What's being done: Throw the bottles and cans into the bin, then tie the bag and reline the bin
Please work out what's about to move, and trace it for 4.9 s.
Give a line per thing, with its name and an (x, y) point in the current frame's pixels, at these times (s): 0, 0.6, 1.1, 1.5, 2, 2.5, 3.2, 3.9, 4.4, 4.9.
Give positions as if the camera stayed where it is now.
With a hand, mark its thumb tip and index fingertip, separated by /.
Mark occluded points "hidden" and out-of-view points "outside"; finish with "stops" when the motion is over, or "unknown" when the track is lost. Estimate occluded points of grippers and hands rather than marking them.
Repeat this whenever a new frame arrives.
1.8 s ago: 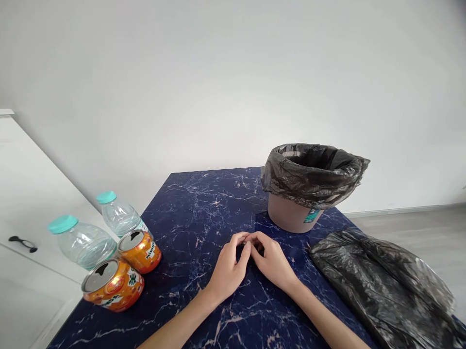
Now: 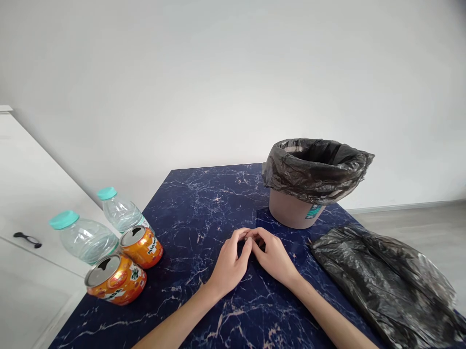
gray-brown plastic bin: (299, 200) (299, 200) (299, 200) (299, 200) (299, 200) (296, 196) (270, 203) (232, 226) (238, 237) (238, 237)
black trash bag: (316, 171) (316, 171) (316, 171) (316, 171) (316, 171) (303, 167) (273, 175) (229, 207) (234, 220) (234, 220)
left hand: (251, 240)/(253, 232) (236, 229)/(244, 224) (236, 229)/(245, 225) (237, 229)/(247, 226) (238, 228)/(248, 227) (238, 228)/(248, 227) (245, 235)/(251, 240) unknown
right hand: (251, 240)/(246, 239) (245, 217)/(239, 218) (273, 161)/(265, 157) (294, 152)/(288, 149) (299, 155)/(295, 148) (288, 160)/(294, 156) (269, 170)/(268, 170) (251, 214)/(254, 211) (249, 209)/(250, 199) (255, 185)/(247, 173)

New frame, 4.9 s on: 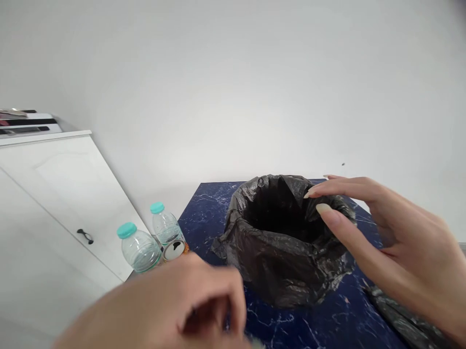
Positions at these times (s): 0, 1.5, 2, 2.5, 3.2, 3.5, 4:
clear bottle with teal cap: (167, 228) hidden (291, 201) (288, 211) (276, 212) stops
clear bottle with teal cap: (140, 249) (140, 249) (140, 249) (140, 249) (140, 249) (139, 253) (107, 175)
right hand: (324, 214)/(312, 199) (339, 179)/(309, 169) (338, 175)/(310, 173) (339, 176)/(309, 172) (344, 186)/(316, 170) (339, 190)/(314, 173) (337, 192)/(312, 175)

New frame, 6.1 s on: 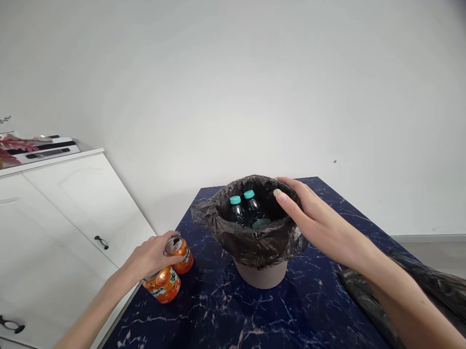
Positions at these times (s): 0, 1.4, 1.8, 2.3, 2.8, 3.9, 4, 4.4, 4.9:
orange soda can: (163, 284) (163, 284) (163, 284) (152, 236) (248, 197) (238, 222) stops
left hand: (184, 252)/(178, 236) (231, 180)/(226, 171) (172, 251)/(156, 234) (160, 239)/(142, 224) (259, 197)/(251, 174) unknown
right hand: (276, 193)/(275, 179) (289, 182)/(285, 170) (280, 190)/(277, 177) (282, 189)/(279, 175) (287, 185)/(282, 173) (290, 190)/(281, 199) (288, 192)/(280, 197) (294, 186)/(299, 175) (300, 183)/(304, 175)

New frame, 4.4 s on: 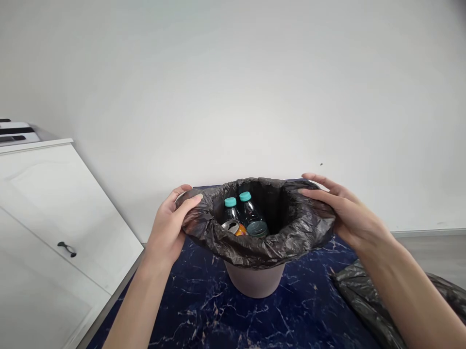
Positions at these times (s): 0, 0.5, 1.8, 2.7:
black trash bag: (256, 238) (257, 242) (270, 266) (276, 242)
left hand: (204, 194)/(194, 189) (195, 195)/(181, 188) (210, 213)/(203, 200) (178, 186)/(165, 180)
right hand: (297, 188)/(298, 177) (305, 185)/(305, 177) (311, 195)/(303, 178) (360, 158)/(356, 156)

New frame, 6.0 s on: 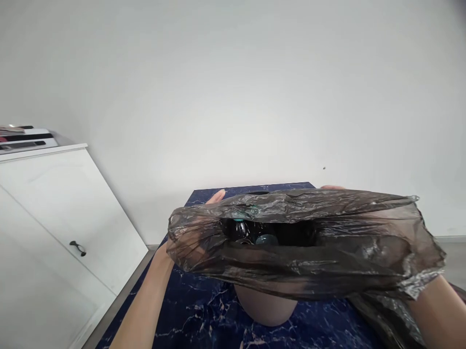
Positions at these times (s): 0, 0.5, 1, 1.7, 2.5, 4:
black trash bag: (288, 250) (285, 232) (277, 220) (271, 232) (272, 241) (272, 241)
left hand: (223, 217)/(228, 194) (224, 209)/(240, 186) (199, 194)/(207, 180) (199, 198)/(220, 224) (239, 244)/(262, 235) (215, 206)/(225, 236)

